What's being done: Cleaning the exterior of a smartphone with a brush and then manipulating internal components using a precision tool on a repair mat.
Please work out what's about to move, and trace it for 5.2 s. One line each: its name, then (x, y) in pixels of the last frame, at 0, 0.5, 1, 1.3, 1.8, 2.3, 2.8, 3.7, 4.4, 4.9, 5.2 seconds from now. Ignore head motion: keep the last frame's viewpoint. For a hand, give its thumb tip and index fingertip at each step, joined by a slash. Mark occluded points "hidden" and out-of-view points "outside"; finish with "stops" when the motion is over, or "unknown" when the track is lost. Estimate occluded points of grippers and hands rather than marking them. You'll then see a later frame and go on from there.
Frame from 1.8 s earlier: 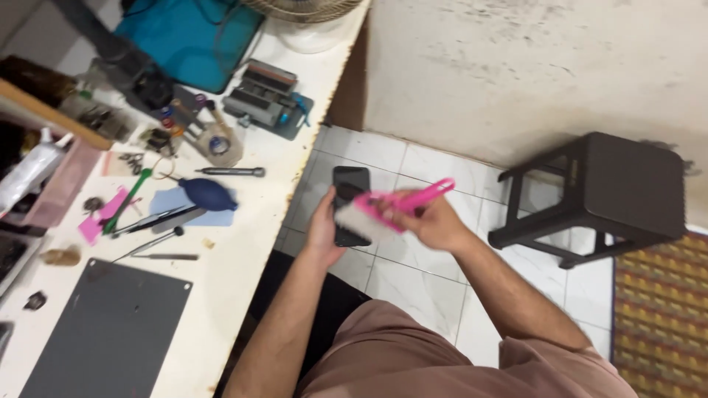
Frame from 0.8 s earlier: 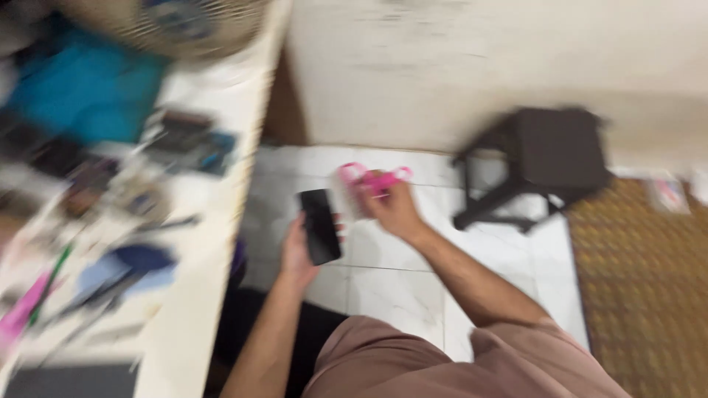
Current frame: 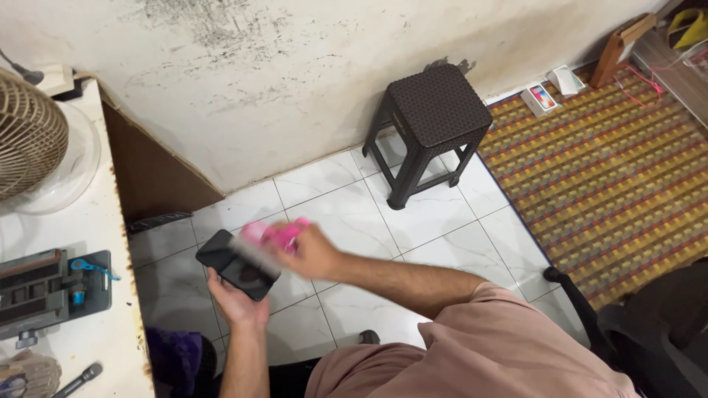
pink brush with white bristles: (269, 243) (237, 270) (216, 229) (223, 228) (230, 305) (205, 238) (202, 286) (209, 212) outside outside outside
black smartphone: (237, 265) (247, 276) (223, 300) (213, 304) (202, 300) (209, 312) (198, 331) (180, 377) outside outside outside
left hand: (211, 267)/(227, 244) (221, 275)/(239, 258) (190, 299)/(221, 276) (181, 303)/(212, 279) (175, 307)/(201, 279) (175, 312)/(207, 287) (162, 333)/(196, 306) (136, 386)/(184, 339) outside outside outside
right hand: (273, 245)/(265, 250) (239, 274)/(234, 267) (212, 234)/(212, 235) (214, 231)/(210, 230) (225, 315)/(228, 315) (202, 242)/(199, 245) (198, 299)/(208, 301) (194, 216)/(201, 209) outside outside outside

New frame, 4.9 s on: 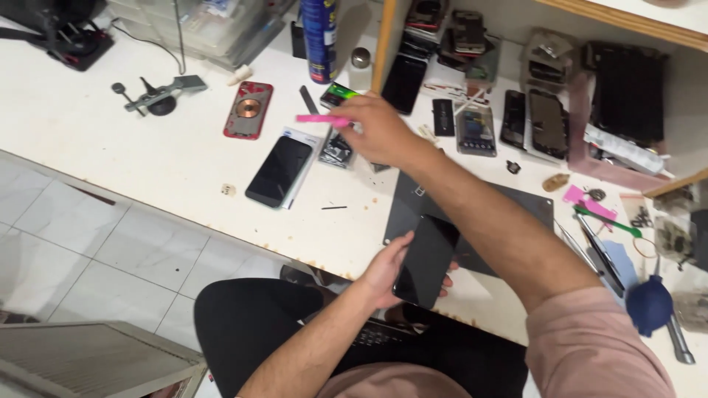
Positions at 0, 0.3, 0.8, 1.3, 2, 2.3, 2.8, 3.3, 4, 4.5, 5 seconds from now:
pink brush with white bristles: (330, 119) (280, 94) (286, 101) stops
black smartphone: (425, 261) (419, 272) (425, 243) (463, 230) (488, 235) (493, 239) (491, 234) (482, 199) (472, 191) stops
left hand: (415, 232)/(447, 251) (412, 231)/(444, 240) (407, 222)/(442, 225) (453, 223)/(475, 216) (525, 256)/(478, 206) (530, 255)/(481, 208) (512, 248)/(478, 205) (479, 198)/(498, 184) (471, 177)/(490, 182) (461, 172)/(484, 180) (458, 175)/(478, 182)
right hand: (335, 127)/(325, 115) (294, 103)/(282, 93) (441, 175)/(456, 147) (445, 263)/(481, 232) (495, 269)/(479, 250) (499, 270)/(477, 244) (491, 272)/(490, 255) (462, 234)/(498, 205) (460, 211)/(485, 197) (478, 204)/(479, 195) (478, 204)/(478, 195)

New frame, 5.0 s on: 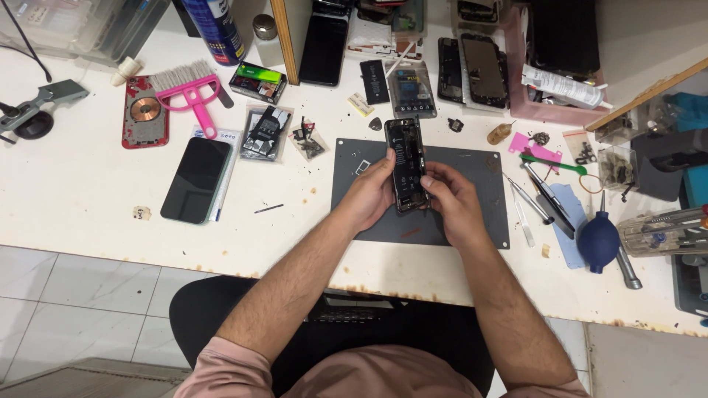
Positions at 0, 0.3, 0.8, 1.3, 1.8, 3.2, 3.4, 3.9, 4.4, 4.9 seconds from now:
black smartphone: (407, 165) (409, 165) (410, 159) (409, 183) (401, 197) (409, 201) (404, 198) stops
left hand: (393, 150)/(417, 152) (394, 151)/(417, 152) (387, 143)/(418, 140) (405, 197)/(386, 144) (386, 221)/(381, 176) (391, 177)/(387, 174) stops
right hand: (418, 177)/(419, 165) (406, 185)/(428, 167) (400, 187)/(430, 156) (418, 218)/(419, 167) (416, 228)/(412, 182) (425, 209)/(421, 200) (407, 200)/(399, 190) (390, 196)/(388, 191) (388, 194)/(387, 190) (392, 190)/(389, 188)

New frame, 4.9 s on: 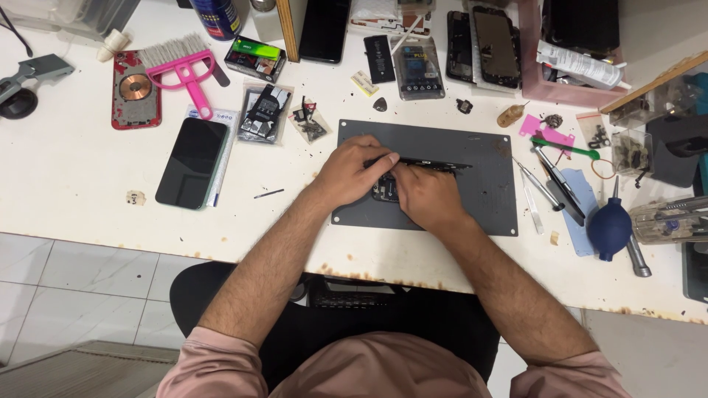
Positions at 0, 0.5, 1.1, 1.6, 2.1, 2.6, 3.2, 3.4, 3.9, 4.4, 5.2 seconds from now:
black smartphone: (407, 180) (416, 185) (420, 183) (422, 181) (420, 182) (420, 182) (421, 182) (420, 182) stops
right hand: (398, 174)/(395, 172) (483, 184)/(479, 179) (522, 150)/(524, 139) (500, 159)/(498, 153) (495, 162)/(491, 157) (494, 163)/(490, 160) (493, 164)/(490, 159) (491, 166)/(490, 162) (493, 144)/(492, 141) (474, 181)/(473, 179) (410, 214)/(416, 184)

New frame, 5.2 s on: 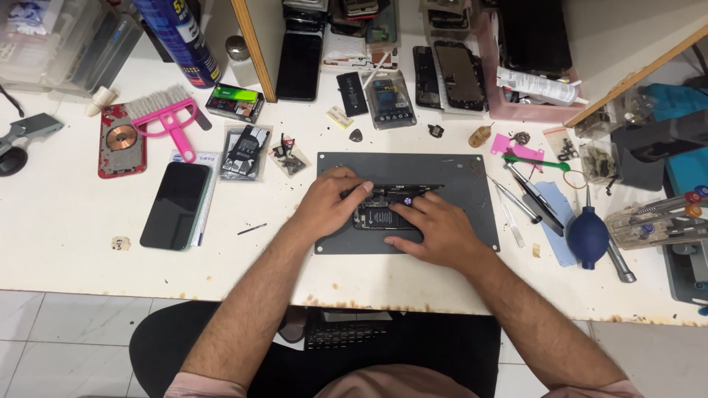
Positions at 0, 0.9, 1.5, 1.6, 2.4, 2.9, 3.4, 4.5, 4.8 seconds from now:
green plastic spudger: (537, 161) (537, 161) (537, 161) (537, 161) (536, 163) (553, 161) (459, 210) (415, 201) (416, 199)
right hand: (389, 238)/(394, 208) (527, 203)/(531, 194) (549, 203)/(547, 191) (552, 202)/(549, 189) (551, 175)/(546, 161) (572, 172)/(568, 159) (459, 217)/(448, 205) (422, 210)/(410, 199) (426, 206)/(411, 199)

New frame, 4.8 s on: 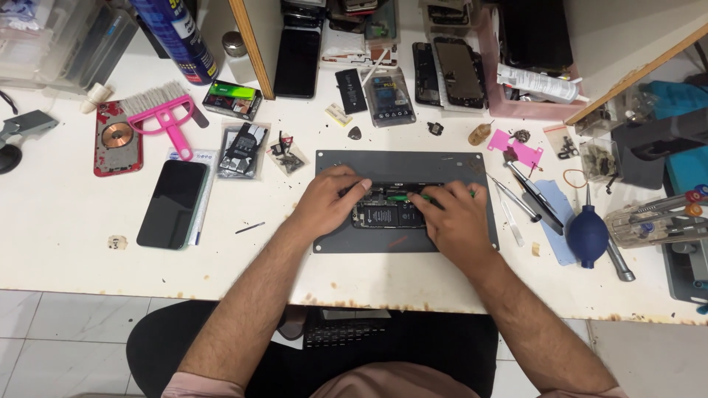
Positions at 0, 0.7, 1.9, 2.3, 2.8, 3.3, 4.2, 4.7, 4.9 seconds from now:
green plastic spudger: (416, 198) (414, 201) (413, 201) (418, 204) (448, 202) (541, 173) (540, 181) stops
thin flat metal pry tool: (511, 221) (511, 221) (511, 221) (511, 221) (511, 221) (511, 221) (453, 212) (417, 207) (410, 208)
right hand: (426, 205)/(411, 198) (423, 206)/(408, 202) (421, 205)/(412, 197) (425, 211)/(420, 203) (448, 209)/(443, 198) (546, 178)/(541, 176) (518, 203)/(514, 192) (430, 215)/(423, 205) (425, 217)/(418, 208)

